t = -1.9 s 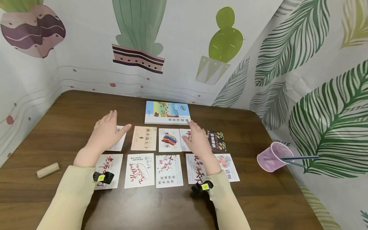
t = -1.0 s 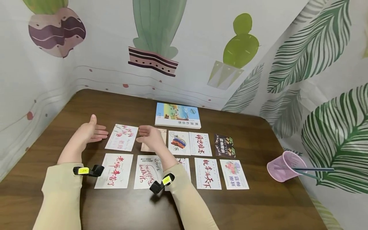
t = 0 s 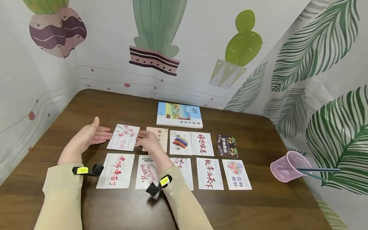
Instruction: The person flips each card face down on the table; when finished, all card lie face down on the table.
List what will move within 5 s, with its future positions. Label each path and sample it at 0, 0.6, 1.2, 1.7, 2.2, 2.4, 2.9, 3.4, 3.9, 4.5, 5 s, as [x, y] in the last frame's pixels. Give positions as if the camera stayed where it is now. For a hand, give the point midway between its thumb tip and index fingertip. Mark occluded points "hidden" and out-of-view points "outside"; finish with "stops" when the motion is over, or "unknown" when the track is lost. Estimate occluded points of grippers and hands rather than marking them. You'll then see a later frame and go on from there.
white card with pink flowers: [124, 137] [123, 136] [121, 135] [124, 134] [125, 134] [125, 134] [125, 130] [126, 129] [125, 133] [123, 136] [123, 137]
left hand: [105, 124] [104, 124] [103, 124] [119, 119] [123, 120] [121, 120] [123, 118] [125, 121] [118, 127] [115, 132] [113, 131]
right hand: [137, 138] [136, 133] [132, 134] [134, 133] [133, 132] [131, 131] [131, 126] [133, 125] [131, 128] [129, 134] unknown

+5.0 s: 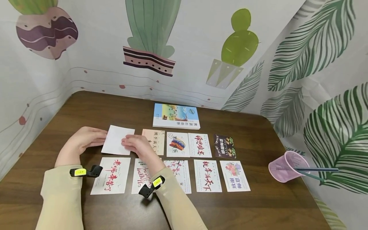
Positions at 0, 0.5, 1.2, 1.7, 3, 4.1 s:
left hand: [107, 134] [104, 134] [126, 129] [136, 131] [138, 133] [140, 131]

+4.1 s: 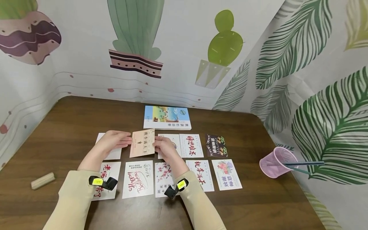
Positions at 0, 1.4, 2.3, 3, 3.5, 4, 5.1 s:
beige card with dark characters: [143, 143] [142, 139] [144, 135] [143, 137] [140, 139] [140, 141] [138, 144]
left hand: [130, 134] [140, 128] [144, 129] [138, 134] [133, 137] [132, 139] [132, 134]
right hand: [153, 140] [154, 131] [153, 127] [150, 130] [148, 134] stops

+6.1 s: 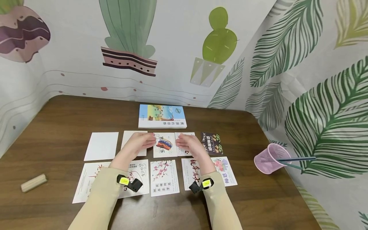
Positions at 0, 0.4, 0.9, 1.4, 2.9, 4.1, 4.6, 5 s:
white card with red and blue design: [164, 145] [164, 145] [165, 145] [163, 145] [163, 144] [165, 141] [163, 137] [161, 136]
left hand: [154, 136] [153, 136] [152, 136] [151, 136] [151, 136] [164, 134] stops
right hand: [180, 136] [180, 136] [179, 136] [179, 136] [174, 139] [174, 135] [173, 130] [171, 129]

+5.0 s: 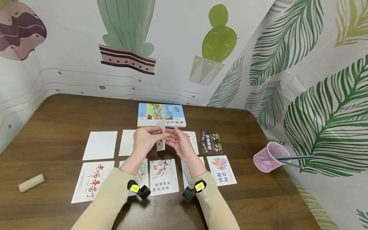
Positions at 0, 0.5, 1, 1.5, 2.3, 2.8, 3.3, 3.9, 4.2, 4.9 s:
white card with red and blue design: [161, 135] [162, 137] [160, 141] stops
left hand: [164, 131] [157, 131] [153, 137] [152, 138] [149, 136] [162, 136] [179, 138] stops
right hand: [170, 128] [172, 130] [170, 134] [166, 138] [166, 138] [178, 135] [200, 135] stops

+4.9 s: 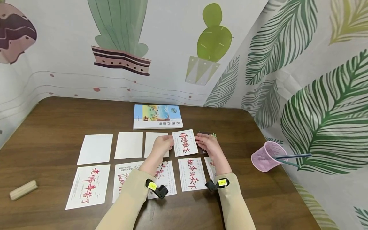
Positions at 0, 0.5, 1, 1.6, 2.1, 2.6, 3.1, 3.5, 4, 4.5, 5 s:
white card with red calligraphy: [185, 142] [185, 142] [185, 142] [186, 140] [185, 138] [183, 136] [179, 137] [182, 136] [182, 140] stops
left hand: [173, 139] [173, 139] [173, 139] [185, 135] [185, 134] [183, 133] [182, 133] [182, 133] [176, 139] [173, 140] [171, 137]
right hand: [198, 136] [196, 137] [192, 139] [193, 137] [192, 135] [192, 132] [187, 132] [190, 132] [189, 136] [187, 138] [187, 139]

